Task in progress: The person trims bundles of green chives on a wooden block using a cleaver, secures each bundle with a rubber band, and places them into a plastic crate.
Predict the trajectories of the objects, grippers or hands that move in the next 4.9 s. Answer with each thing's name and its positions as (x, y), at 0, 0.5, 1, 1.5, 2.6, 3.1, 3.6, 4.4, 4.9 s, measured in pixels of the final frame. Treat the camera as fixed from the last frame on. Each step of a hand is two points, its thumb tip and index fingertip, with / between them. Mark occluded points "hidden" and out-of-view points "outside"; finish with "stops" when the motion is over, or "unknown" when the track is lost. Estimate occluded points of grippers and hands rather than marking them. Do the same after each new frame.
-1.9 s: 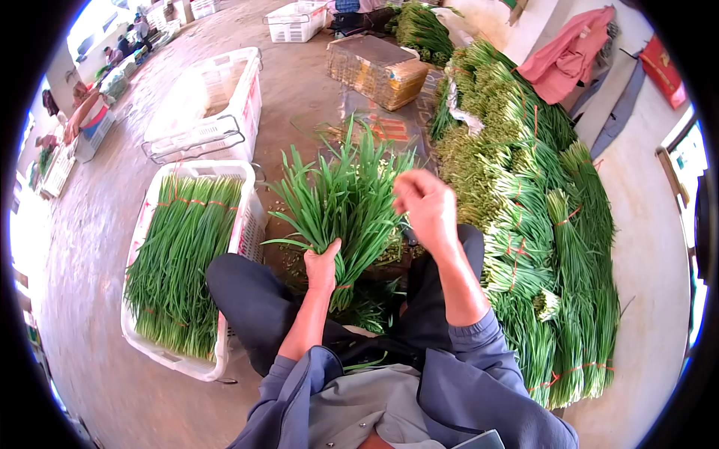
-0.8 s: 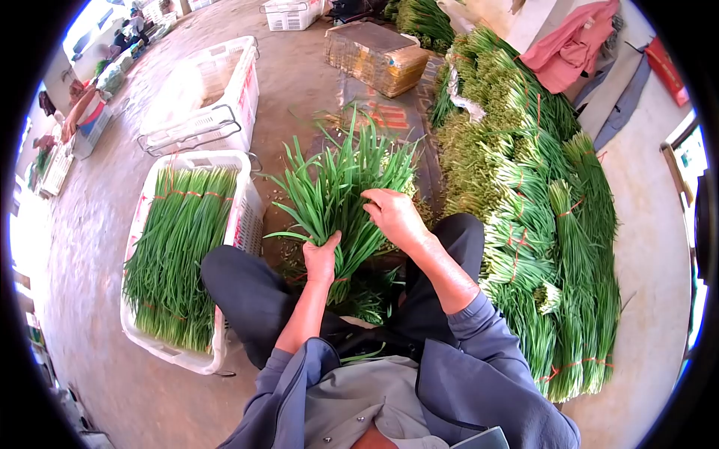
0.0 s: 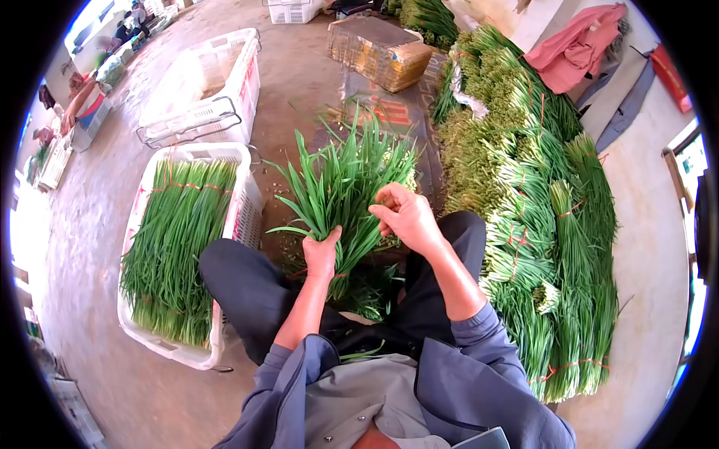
bundle of green chives with red band: (342, 200) (343, 198) (344, 209) (345, 208) (352, 201) (322, 199) (287, 205) (330, 204) (336, 195)
left hand: (338, 227)/(334, 219) (338, 228)/(334, 221) (341, 231)/(336, 225) (343, 228)/(339, 223) (341, 232)/(334, 232) (319, 220)/(311, 214) (274, 211)/(271, 201) (331, 205)/(323, 198) (319, 204)/(315, 197)
right hand: (372, 208)/(376, 205) (378, 197)/(375, 205) (318, 186)/(317, 176) (324, 178)/(323, 181) (289, 208)/(297, 204) (300, 333)/(297, 328) (361, 378)/(330, 357) (326, 248)/(349, 212) (356, 209)/(356, 199)

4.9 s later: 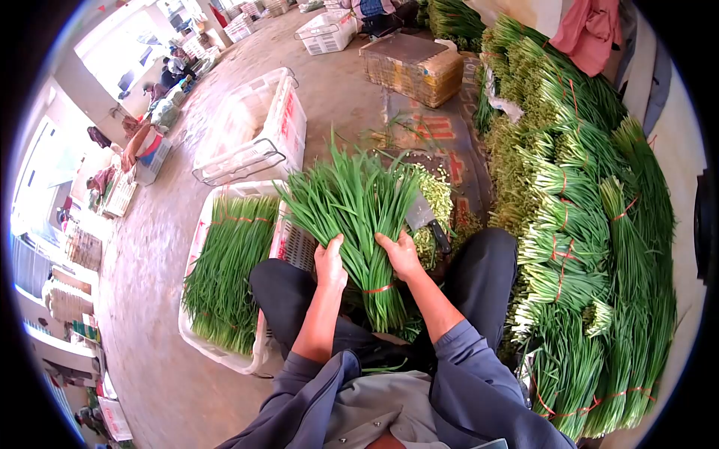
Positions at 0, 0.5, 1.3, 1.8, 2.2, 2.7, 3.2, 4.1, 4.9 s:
bundle of green chives with red band: (357, 224) (346, 223) (354, 227) (358, 236) (368, 233) (359, 237) (336, 237) (344, 232) (344, 231)
left hand: (339, 235)/(338, 228) (337, 242)/(333, 236) (351, 252)/(349, 245) (359, 257)/(357, 251) (360, 258)/(359, 254) (354, 259)/(352, 253) (327, 239)/(334, 232) (335, 248)/(335, 241) (341, 248)/(339, 241)
right hand: (379, 237)/(381, 227) (374, 231)/(391, 214) (349, 203)/(348, 211) (316, 200)/(316, 190) (322, 184)/(327, 184) (324, 161)/(324, 177) (351, 276)/(370, 246) (360, 251)/(373, 235) (357, 248)/(364, 245)

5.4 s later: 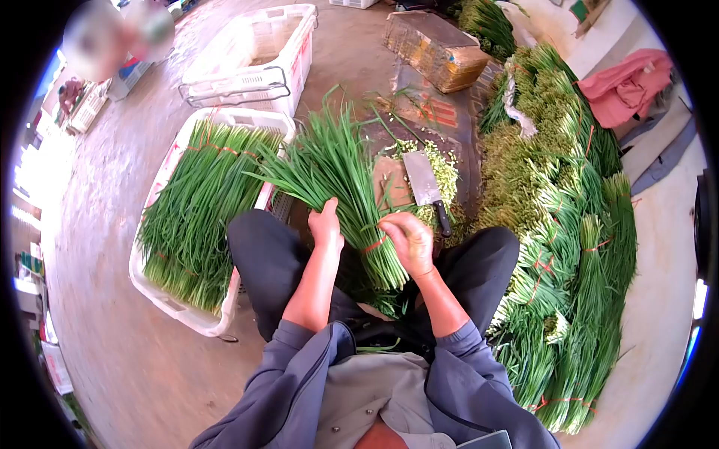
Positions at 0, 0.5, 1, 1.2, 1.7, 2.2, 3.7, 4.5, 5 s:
bundle of green chives with red band: (343, 193) (343, 178) (361, 191) (369, 188) (376, 193) (376, 196) (222, 172) (222, 232) (225, 228)
left hand: (333, 198)/(331, 193) (332, 187)/(333, 180) (357, 200)/(359, 194) (358, 204)/(360, 197) (347, 199)/(348, 189) (358, 206)/(354, 195) (217, 215)/(220, 193) (218, 299)/(202, 264) (239, 244)/(206, 225)
right hand: (385, 225)/(385, 221) (403, 239)/(412, 219) (366, 225)/(385, 203) (374, 205)/(394, 192) (404, 199)/(404, 198) (403, 202)/(401, 202) (211, 185)/(224, 165) (243, 250)/(243, 245) (258, 251)/(254, 247)

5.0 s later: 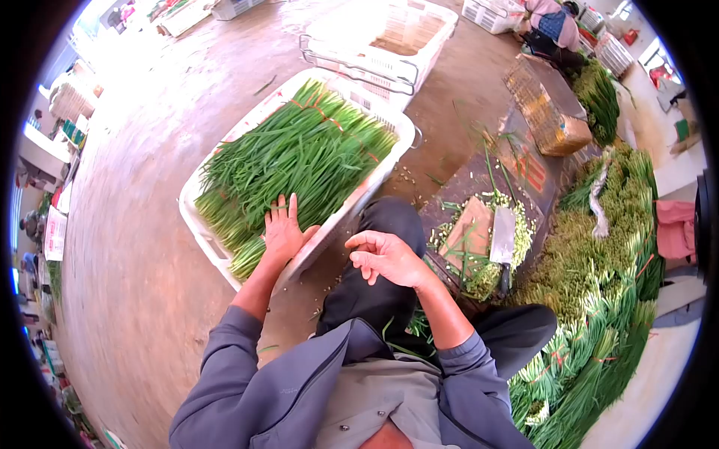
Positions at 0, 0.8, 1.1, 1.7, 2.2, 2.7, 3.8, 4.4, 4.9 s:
left hand: (316, 225)/(290, 192) (362, 170)/(356, 170) (389, 158)/(394, 155) (317, 167)/(287, 145) (266, 208)/(235, 208) (266, 208)/(237, 208) (268, 207)/(239, 207) (277, 206)/(251, 201) (318, 191)/(279, 175)
right hand: (353, 256)/(346, 248) (411, 277)/(403, 266) (458, 304)/(452, 294) (452, 272)/(449, 274) (351, 134)/(350, 133) (350, 145)/(349, 150) (320, 129)/(323, 132) (459, 133)/(455, 113) (531, 376)/(525, 380)

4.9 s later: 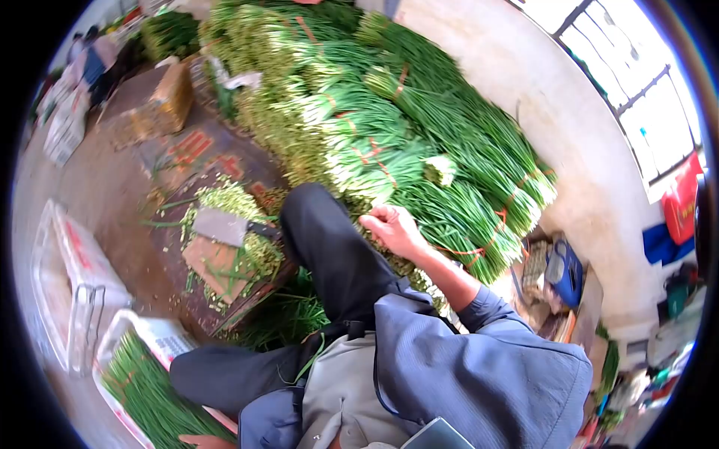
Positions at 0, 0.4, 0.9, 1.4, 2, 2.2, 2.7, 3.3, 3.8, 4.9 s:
bundle of green chives with red band: hidden hidden hidden hidden (251, 258) (189, 265) (200, 293) (198, 298) (199, 302) (201, 305)
cleaver with black handle: (229, 228) (229, 228) (229, 228) (229, 228) (234, 228) (235, 227) (221, 200) (229, 237) (220, 239) (216, 229)
left hand: (178, 420)/(172, 446) (146, 315)/(117, 339) (199, 266)/(151, 266) (205, 284)/(157, 280) (266, 259)/(235, 226) (213, 269)/(156, 234) (232, 291)/(185, 259) (226, 262)/(200, 254) (226, 263)/(202, 254) (226, 293)/(178, 275)
right hand: (360, 226)/(365, 231) (460, 223)/(466, 204) (505, 192)/(507, 178) (486, 205)/(482, 199) (251, 193)/(239, 228) (250, 224)/(253, 219) (252, 214)/(252, 205) (260, 246)/(260, 239) (242, 250)/(244, 241) (236, 295)/(238, 287)

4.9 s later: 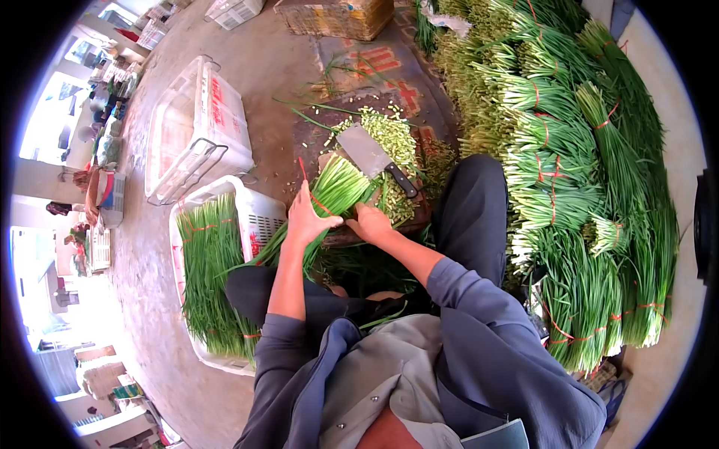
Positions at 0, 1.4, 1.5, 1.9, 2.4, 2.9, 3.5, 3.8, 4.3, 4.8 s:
bundle of green chives with red band: (309, 216) (302, 225) (299, 228) (294, 202) (271, 196) (274, 204) (272, 203) (267, 205) (287, 205) (287, 217)
left hand: (338, 219)/(303, 179) (336, 226)/(301, 191) (335, 226)/(300, 191) (312, 210)/(275, 182) (292, 219)/(234, 200) (294, 220)/(242, 198) (287, 215)/(243, 192) (277, 221)/(235, 202) (270, 237)/(237, 219) (258, 211)/(288, 193)
right hand: (348, 225)/(356, 218) (323, 200)/(326, 197) (323, 196)/(326, 192) (366, 220)/(372, 219) (323, 187)/(324, 176) (336, 196)/(335, 187) (316, 212)/(324, 215) (384, 259)/(351, 226) (310, 226)/(306, 229) (327, 267)/(320, 229)

